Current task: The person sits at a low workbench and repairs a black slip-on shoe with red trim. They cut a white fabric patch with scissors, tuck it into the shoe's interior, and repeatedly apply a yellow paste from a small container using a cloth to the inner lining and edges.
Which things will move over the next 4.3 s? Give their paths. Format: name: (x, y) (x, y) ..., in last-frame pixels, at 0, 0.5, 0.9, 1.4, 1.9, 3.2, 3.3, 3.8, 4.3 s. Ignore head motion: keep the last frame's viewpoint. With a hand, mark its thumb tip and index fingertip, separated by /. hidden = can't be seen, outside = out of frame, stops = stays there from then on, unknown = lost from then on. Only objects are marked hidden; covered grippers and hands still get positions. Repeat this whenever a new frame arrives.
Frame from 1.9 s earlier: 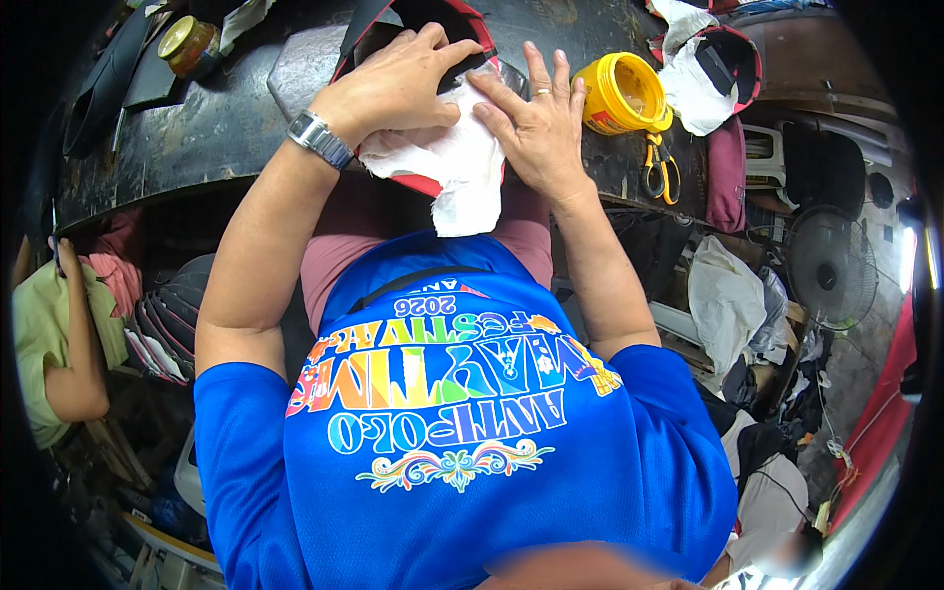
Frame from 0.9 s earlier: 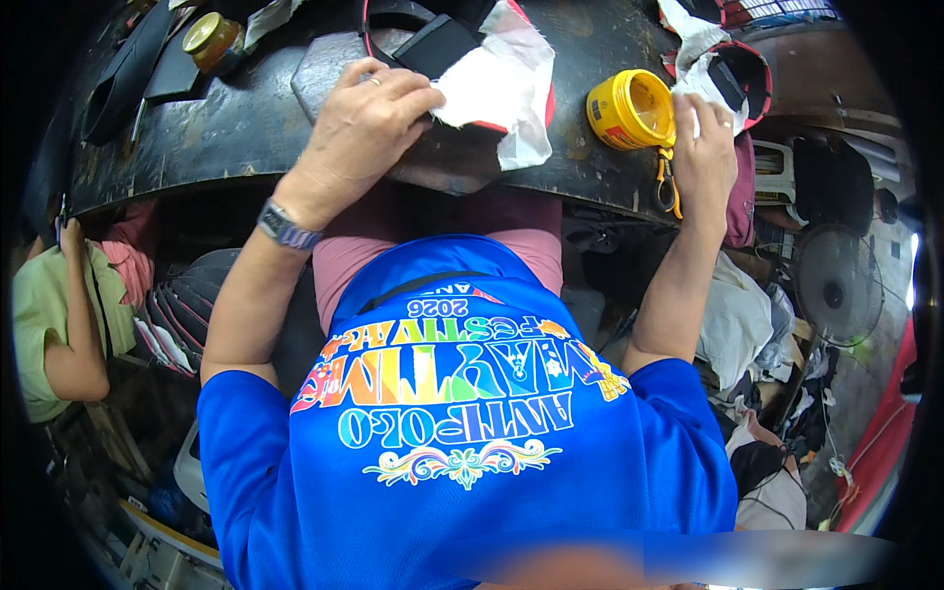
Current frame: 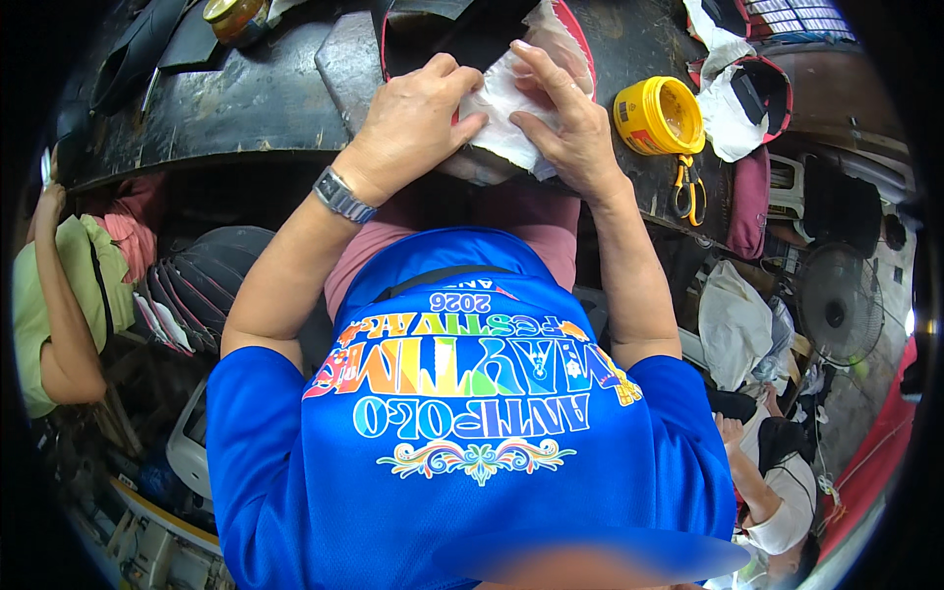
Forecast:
black shoe upper with red trim and white lining: (494, 71) (489, 73) (485, 69) (484, 76) (481, 74) (479, 76) (479, 74) (481, 69) (472, 77)
left hand: (485, 118)/(476, 79) (455, 110)/(448, 100) (465, 108)/(454, 80) (440, 115)/(439, 88) (456, 107)/(459, 96) (398, 96)/(393, 85) (387, 82)/(384, 72) (395, 79)/(392, 69) (377, 81)/(377, 72)
right hand: (517, 117)/(517, 46) (517, 121)/(503, 58) (520, 134)/(480, 66) (516, 133)/(478, 86) (500, 113)/(498, 65) (471, 132)/(428, 121) (469, 133)/(425, 126) (440, 150)/(446, 111) (553, 92)/(569, 16)

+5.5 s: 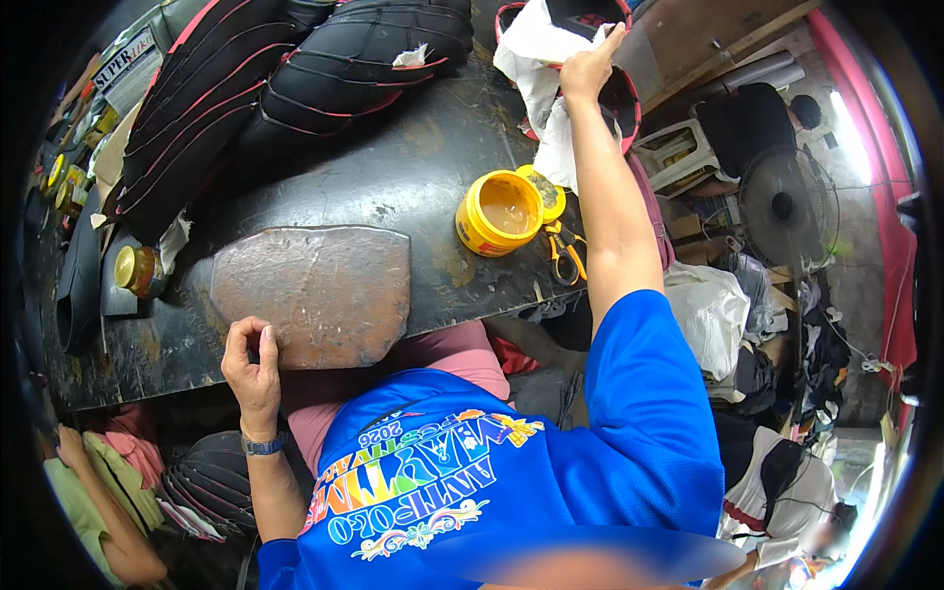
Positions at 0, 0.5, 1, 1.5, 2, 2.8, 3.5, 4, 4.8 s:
black shoe upper with red trim and white lining: (553, 41) (512, 43) (514, 68) stops
black shoe upper with red trim and white lining: hidden hidden hidden hidden hidden (334, 298) (319, 273) (307, 297) (322, 292)
left hand: (268, 328)/(265, 328) (275, 327)/(271, 327) (249, 305)/(235, 275) (167, 89)/(165, 72) (150, 43)/(156, 40) (326, 348)/(313, 348) (312, 259)/(298, 249) (379, 352)/(388, 340) (301, 268)/(301, 229)
right hand: (584, 50)/(625, 24) (522, 62)/(561, 13) (520, 132)/(524, 146) (494, 178)/(525, 195) (500, 168)/(522, 174) (381, 276)/(350, 235) (385, 238)/(377, 193) (380, 255)/(406, 193) (411, 307)/(375, 263)

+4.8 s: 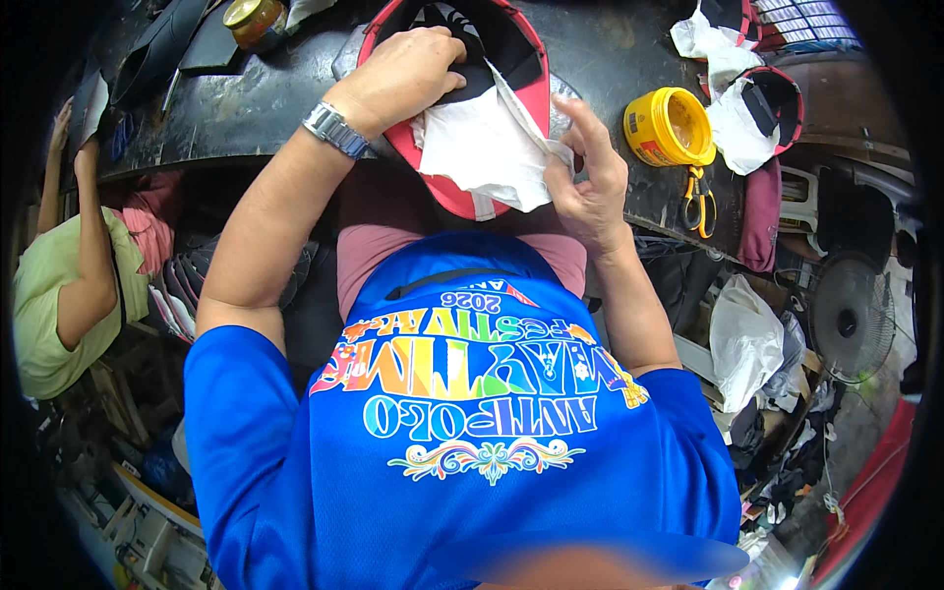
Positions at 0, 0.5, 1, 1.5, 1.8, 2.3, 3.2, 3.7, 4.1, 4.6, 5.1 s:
black shoe upper with red trim and white lining: (465, 106) (469, 106) (458, 106) (469, 110) (487, 116) (489, 121) (490, 122) (489, 118) (488, 108) (526, 67) (507, 74)
left hand: (447, 79)/(463, 44) (464, 76)/(479, 43) (461, 41)/(453, 40) (496, 81)/(490, 53) (500, 94)/(511, 64) (507, 99)/(533, 89) (511, 108)/(544, 66) (501, 111)/(537, 66) (504, 106)/(524, 58) (497, 77)/(515, 15) (481, 115)/(489, 98)
right hand: (554, 163)/(553, 98) (515, 92)/(510, 21) (545, 124)/(552, 48) (528, 109)/(507, 46) (555, 98)/(593, 41) (561, 90)/(610, 41) (542, 128)/(554, 95) (534, 133)/(534, 98) (543, 120)/(582, 89) (668, 107)/(685, 130) (684, 165)/(698, 183)

